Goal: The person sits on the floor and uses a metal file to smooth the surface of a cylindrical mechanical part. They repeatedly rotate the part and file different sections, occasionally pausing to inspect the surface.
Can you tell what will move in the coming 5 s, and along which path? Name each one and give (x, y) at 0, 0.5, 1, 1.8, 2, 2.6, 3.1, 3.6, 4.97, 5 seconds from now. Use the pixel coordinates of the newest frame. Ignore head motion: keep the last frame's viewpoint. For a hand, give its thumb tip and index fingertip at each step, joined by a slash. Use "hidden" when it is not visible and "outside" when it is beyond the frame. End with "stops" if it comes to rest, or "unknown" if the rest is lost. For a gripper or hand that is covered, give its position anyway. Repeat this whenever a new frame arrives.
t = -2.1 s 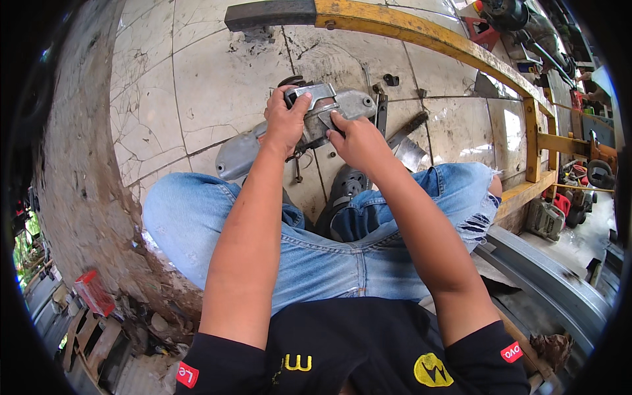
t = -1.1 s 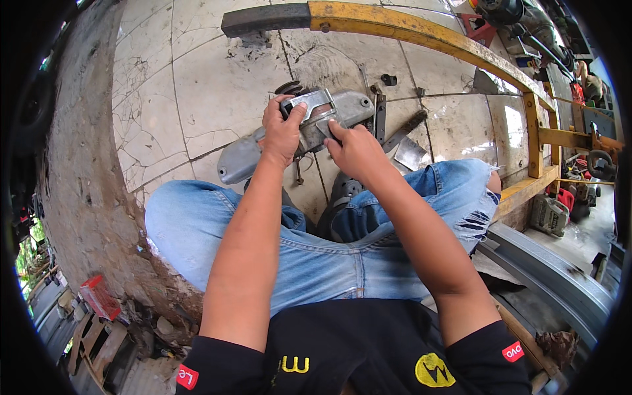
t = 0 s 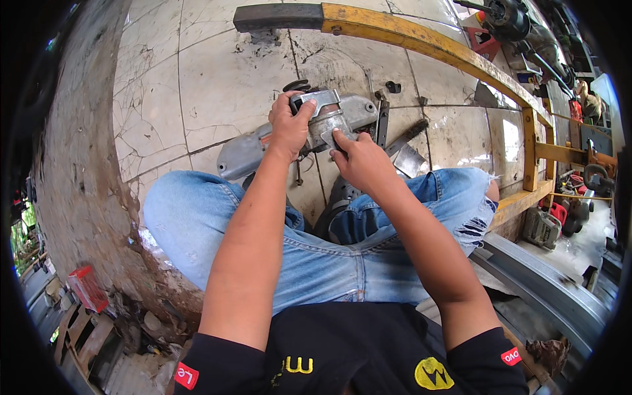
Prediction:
flat metal file: (336, 140) (333, 124) (332, 129) (338, 132) (336, 130) (332, 126) (334, 126) (335, 131) (328, 135) (328, 131)
left hand: (311, 102)/(302, 95) (311, 100)/(303, 95) (297, 92)/(297, 94) (306, 93)/(301, 92) (306, 93)/(301, 92) (299, 100)/(296, 98) (300, 98)/(296, 98) (297, 98)/(295, 98) (291, 101)/(290, 100) (292, 101)/(290, 101)
right hand: (333, 151)/(336, 132) (335, 139)/(337, 119) (337, 140)/(340, 129) (343, 145)/(343, 133) (342, 145)/(341, 133) (336, 141)/(335, 130) (338, 136)/(340, 130) (338, 142)/(339, 135) (330, 143)/(330, 135) (331, 144)/(331, 136)

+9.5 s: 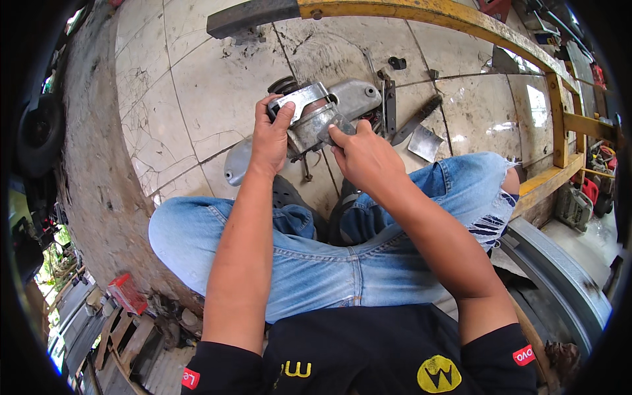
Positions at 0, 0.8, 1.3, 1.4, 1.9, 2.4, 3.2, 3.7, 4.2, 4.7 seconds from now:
flat metal file: (338, 129) (334, 117) (335, 122) (333, 117) (330, 124) (330, 121) (331, 117) (340, 127) (332, 125) (331, 125)
right hand: (336, 150)/(335, 130) (329, 143)/(330, 125) (330, 141)/(335, 126) (325, 137)/(329, 122) (324, 144)/(328, 130) (324, 139)/(325, 124) (332, 134)/(330, 119) (360, 146)/(347, 123) (357, 145)/(342, 124) (349, 140)/(345, 129)

